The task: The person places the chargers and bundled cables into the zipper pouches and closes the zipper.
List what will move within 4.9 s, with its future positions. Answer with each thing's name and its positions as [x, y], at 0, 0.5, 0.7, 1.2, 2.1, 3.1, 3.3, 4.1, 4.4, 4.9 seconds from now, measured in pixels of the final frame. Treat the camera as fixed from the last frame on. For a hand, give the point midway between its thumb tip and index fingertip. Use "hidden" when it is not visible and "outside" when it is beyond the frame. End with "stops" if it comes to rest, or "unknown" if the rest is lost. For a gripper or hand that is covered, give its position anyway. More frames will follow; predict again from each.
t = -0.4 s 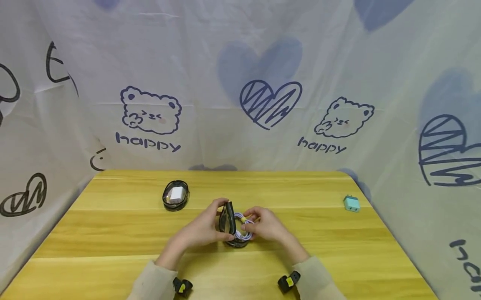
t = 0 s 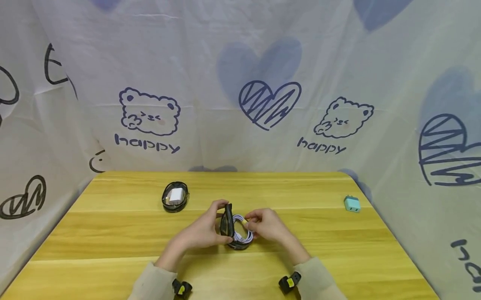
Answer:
teal charger: [352, 203] [352, 203] [352, 203] [352, 203] [352, 203] [352, 203] [352, 203] [350, 203] [348, 203] [339, 204]
right hand: [243, 218] [243, 220] [243, 223] [243, 224] [243, 226] [278, 194] [295, 188] [338, 196] [337, 198] [332, 200]

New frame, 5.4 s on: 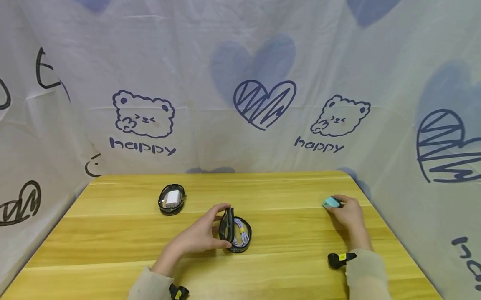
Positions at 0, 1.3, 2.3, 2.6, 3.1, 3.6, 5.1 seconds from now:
teal charger: [331, 203] [305, 185] [267, 196] [254, 205] [241, 221] [239, 229] [234, 230]
right hand: [325, 198] [301, 182] [264, 194] [252, 203] [239, 215] [235, 224] [239, 216]

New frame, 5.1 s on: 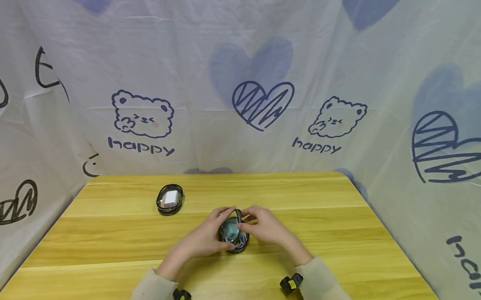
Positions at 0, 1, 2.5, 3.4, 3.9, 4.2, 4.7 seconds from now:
left hand: [235, 221] [235, 228] [231, 227] [230, 232] stops
right hand: [237, 216] [240, 220] [241, 218] [247, 215] [245, 220] stops

